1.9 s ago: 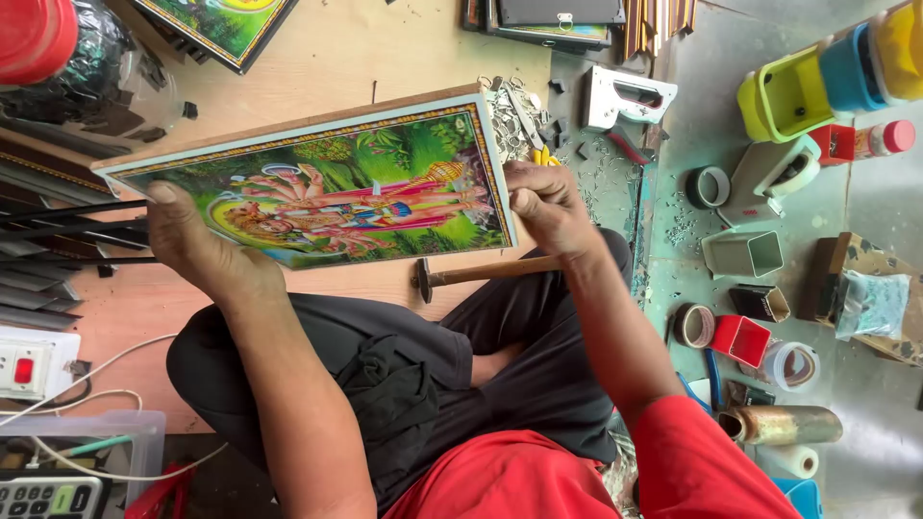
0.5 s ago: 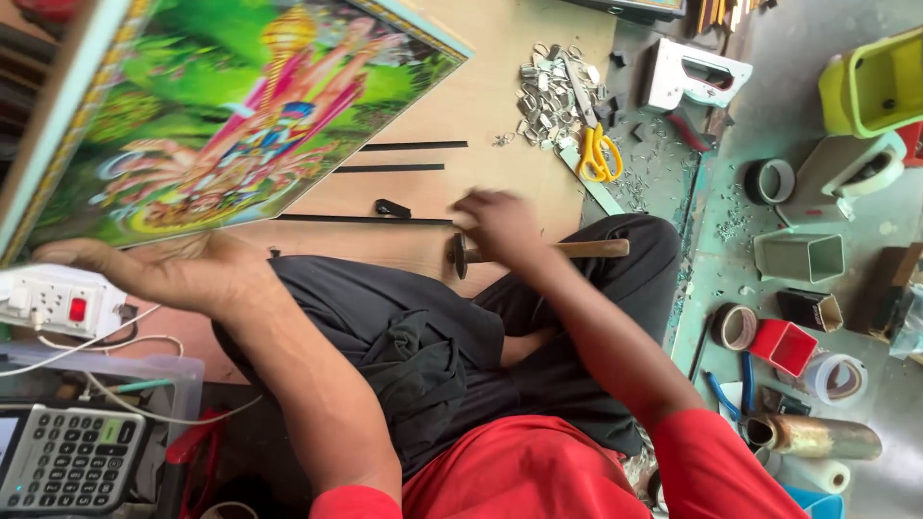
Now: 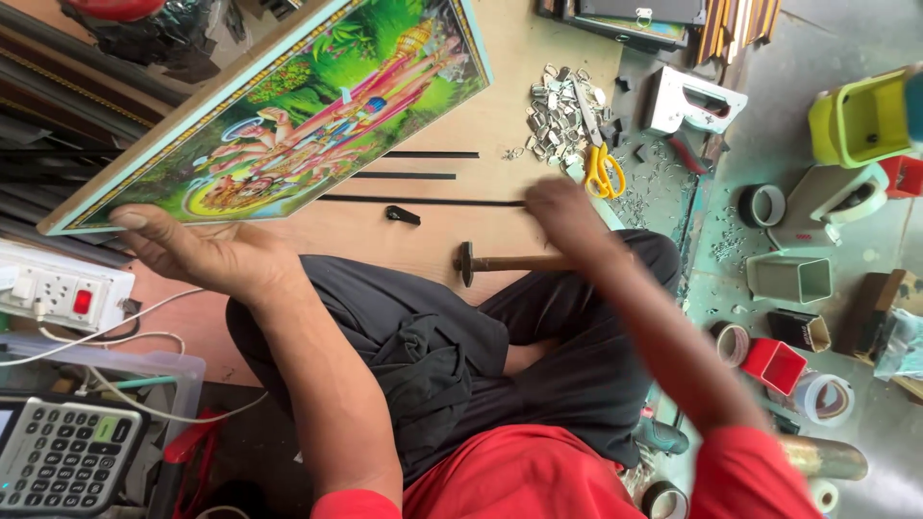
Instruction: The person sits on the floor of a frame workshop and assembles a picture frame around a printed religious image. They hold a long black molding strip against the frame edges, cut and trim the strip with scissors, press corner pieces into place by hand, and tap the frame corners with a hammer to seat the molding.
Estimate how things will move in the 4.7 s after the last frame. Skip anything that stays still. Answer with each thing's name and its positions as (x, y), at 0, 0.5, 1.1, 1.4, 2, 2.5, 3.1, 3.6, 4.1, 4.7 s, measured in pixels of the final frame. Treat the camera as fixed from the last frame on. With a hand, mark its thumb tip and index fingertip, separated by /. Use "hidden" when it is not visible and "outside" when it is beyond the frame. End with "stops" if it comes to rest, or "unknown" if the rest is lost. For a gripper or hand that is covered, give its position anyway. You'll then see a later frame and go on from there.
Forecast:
printed religious picture board: (296, 130) (332, 121) (319, 113) (395, 152) (447, 150) (462, 160) (465, 158) (455, 165) stops
long black molding strip: (411, 200) (629, 246) (650, 179) (578, 80) (572, 112) (602, 129) (622, 128) (658, 144) (685, 137) (657, 152)
left hand: (125, 225)/(121, 173) (160, 207)/(161, 159) (162, 194)/(166, 153) (261, 143)/(256, 154) (337, 107)/(328, 104) (344, 122)/(341, 110) (374, 116)/(361, 115) (372, 119)/(362, 125) (374, 120)/(362, 119) (385, 118)/(373, 122)
right hand: (534, 215)/(532, 208) (786, 219)/(781, 208) (490, 181)/(490, 151) (618, 113)/(603, 92) (672, 111)/(676, 94) (683, 125)/(686, 115) (593, 137)/(590, 111) (659, 141)/(659, 131) (548, 141)/(537, 124) (532, 143)/(520, 129)

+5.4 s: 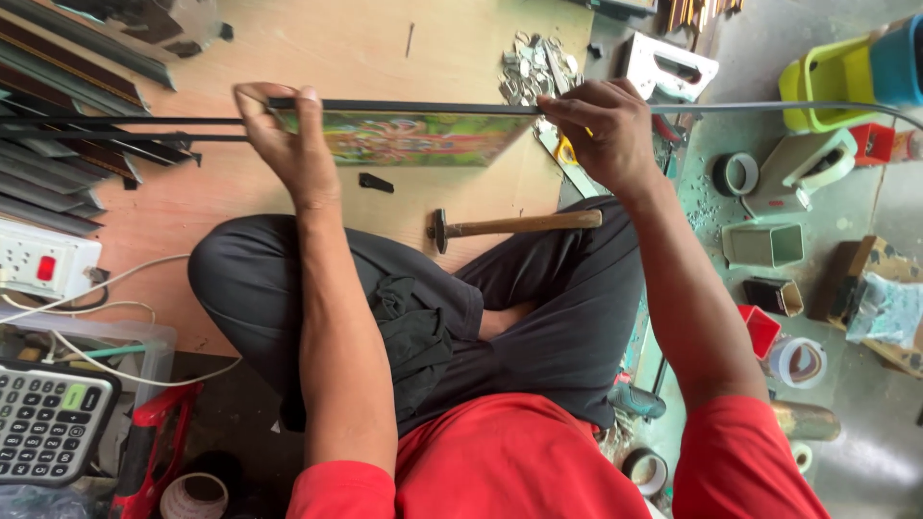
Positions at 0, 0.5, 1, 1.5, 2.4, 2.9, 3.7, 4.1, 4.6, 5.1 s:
printed religious picture board: (411, 137) (409, 142) (385, 140) (392, 133) (398, 135) (393, 136) (408, 141) (397, 149) (437, 150) (435, 146)
long black molding strip: (598, 110) (636, 110) (655, 104) (688, 92) (705, 94) (696, 86) outside stops
yellow-handled scissors: (582, 126) (582, 126) (582, 126) (576, 127) (566, 254) (537, 219) (540, 142) (535, 151) stops
left hand: (309, 89)/(288, 99) (296, 107)/(272, 84) (502, 94)/(530, 78) (528, 124)/(531, 113) (530, 123)/(532, 111) (531, 100)/(530, 99) (507, 93)/(533, 63) (503, 113)/(525, 70) (413, 144)/(411, 133) (417, 143)/(409, 126)
right hand: (543, 117)/(536, 104) (509, 124)/(495, 108) (527, 119)/(503, 106) (586, 157)/(593, 143) (563, 292)/(544, 276) (531, 272)/(523, 245) (558, 162)/(562, 150) (525, 134)/(526, 121) (563, 132)/(566, 117) (595, 178)/(599, 173)

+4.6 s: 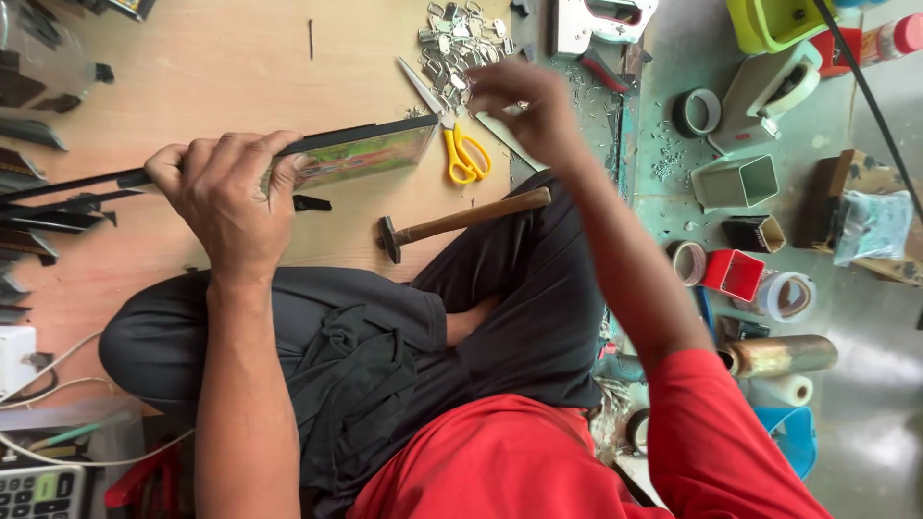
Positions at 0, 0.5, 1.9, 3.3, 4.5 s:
printed religious picture board: (329, 159) (324, 156) (266, 157) (287, 160) (298, 145)
wooden-handled hammer: (464, 219) (464, 219) (464, 219) (422, 153) (427, 179)
right hand: (471, 107)/(471, 88) (538, 136)/(542, 130) (310, 144)/(304, 134) (440, 181)/(412, 138) (449, 204)/(422, 174)

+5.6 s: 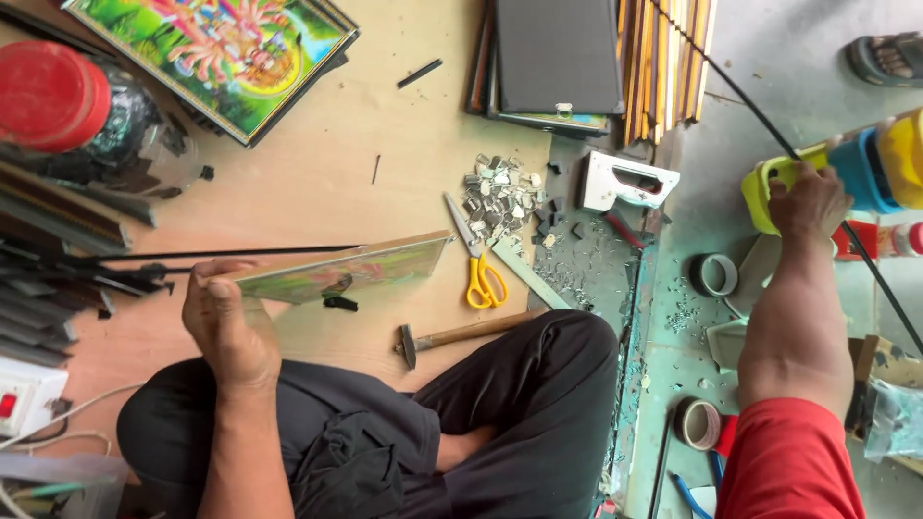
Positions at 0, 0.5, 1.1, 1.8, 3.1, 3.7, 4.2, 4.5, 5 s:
printed religious picture board: (346, 271) (333, 277) (339, 280) (319, 320) (309, 323) (300, 323) (327, 335) (295, 340) (323, 329)
long black molding strip: (793, 156) (786, 159) (705, 181) (583, 214) hidden (632, 328) (576, 371) (481, 398) (523, 371)
left hand: (218, 286)/(242, 277) (218, 283)/(237, 284) (214, 284)/(166, 234) (237, 294)/(158, 241) (241, 309)/(224, 291) (167, 307)/(172, 309) (244, 326)/(211, 284) (261, 335)/(228, 277) (226, 304)/(236, 297)
right hand: (771, 183)/(794, 168) (760, 164)/(779, 148) (723, 272)/(716, 267) (845, 313)/(841, 312) (366, 252)/(334, 231) (466, 295)/(466, 274) (381, 323)/(382, 302) (267, 331)/(262, 310) (375, 309)/(353, 302)

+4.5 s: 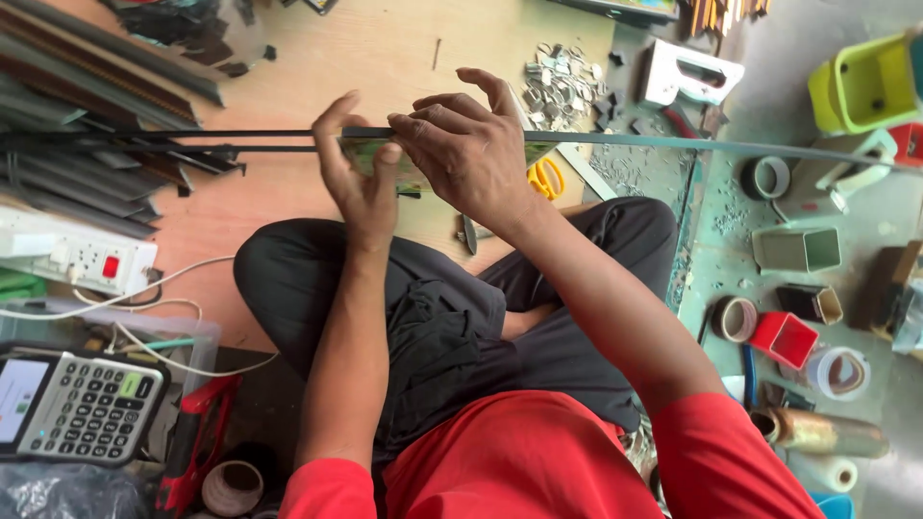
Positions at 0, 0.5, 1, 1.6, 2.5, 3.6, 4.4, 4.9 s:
printed religious picture board: (411, 161) (431, 161) (459, 174) (433, 165) (413, 172) (435, 177) (439, 182) (494, 173)
long black molding strip: (627, 140) (639, 131) (648, 116) (652, 119) (647, 109) (758, 124) (781, 160) (781, 160)
yellow-handled scissors: (541, 170) (541, 170) (541, 170) (541, 170) (533, 169) (562, 190) (560, 185) (559, 183)
left hand: (388, 147)/(352, 99) (351, 125)/(356, 122) (361, 150)/(301, 130) (551, 127)/(567, 114) (546, 129)/(550, 120) (567, 116)/(560, 121) (534, 129)/(564, 76) (460, 179)/(460, 160)
right hand: (394, 141)/(391, 121) (485, 133)/(468, 121) (547, 132)/(533, 124) (573, 175)/(580, 164) (541, 190)/(536, 193) (582, 242)/(571, 211) (553, 155)/(556, 129) (613, 142)/(617, 127)

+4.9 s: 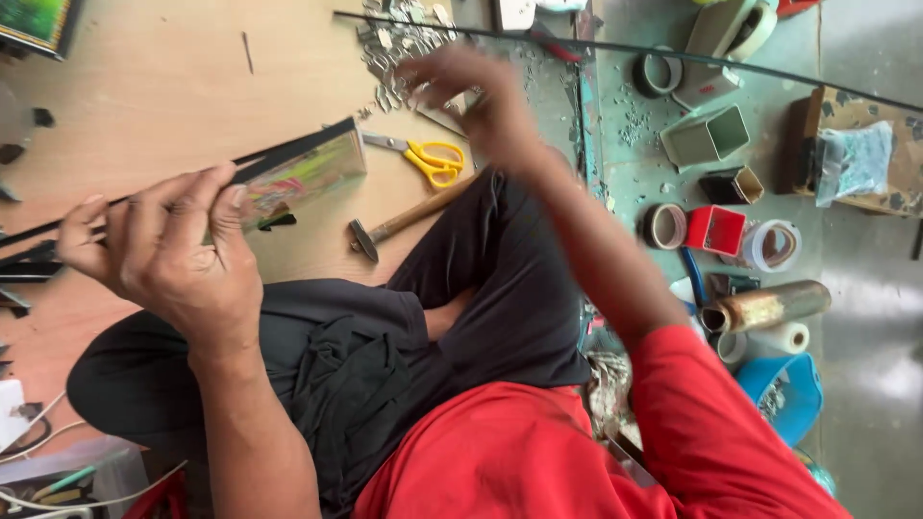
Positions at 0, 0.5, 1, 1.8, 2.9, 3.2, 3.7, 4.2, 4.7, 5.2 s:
printed religious picture board: (281, 183) (268, 191) (251, 193) (219, 199) (209, 197) (227, 184) (244, 201) (251, 197) (247, 194) (237, 188)
wooden-handled hammer: (421, 211) (421, 211) (421, 211) (421, 211) (421, 211) (421, 211) (407, 209) (422, 224) (343, 190) (340, 188)
left hand: (236, 207)/(228, 183) (213, 217)/(203, 189) (221, 192)/(210, 178) (243, 189)/(221, 182) (232, 184)/(218, 188) (223, 180)/(214, 185) (229, 188)/(221, 192) (237, 179)/(227, 183) (235, 181)/(226, 184) (224, 190)/(220, 173)
right hand: (419, 95)/(415, 77) (527, 119)/(530, 107) (538, 96)/(538, 81) (249, 183)/(246, 174) (238, 190)/(199, 185) (306, 264)/(298, 208) (402, 215)/(391, 201) (448, 252)/(420, 214) (396, 210)/(341, 171) (399, 199)/(333, 162)

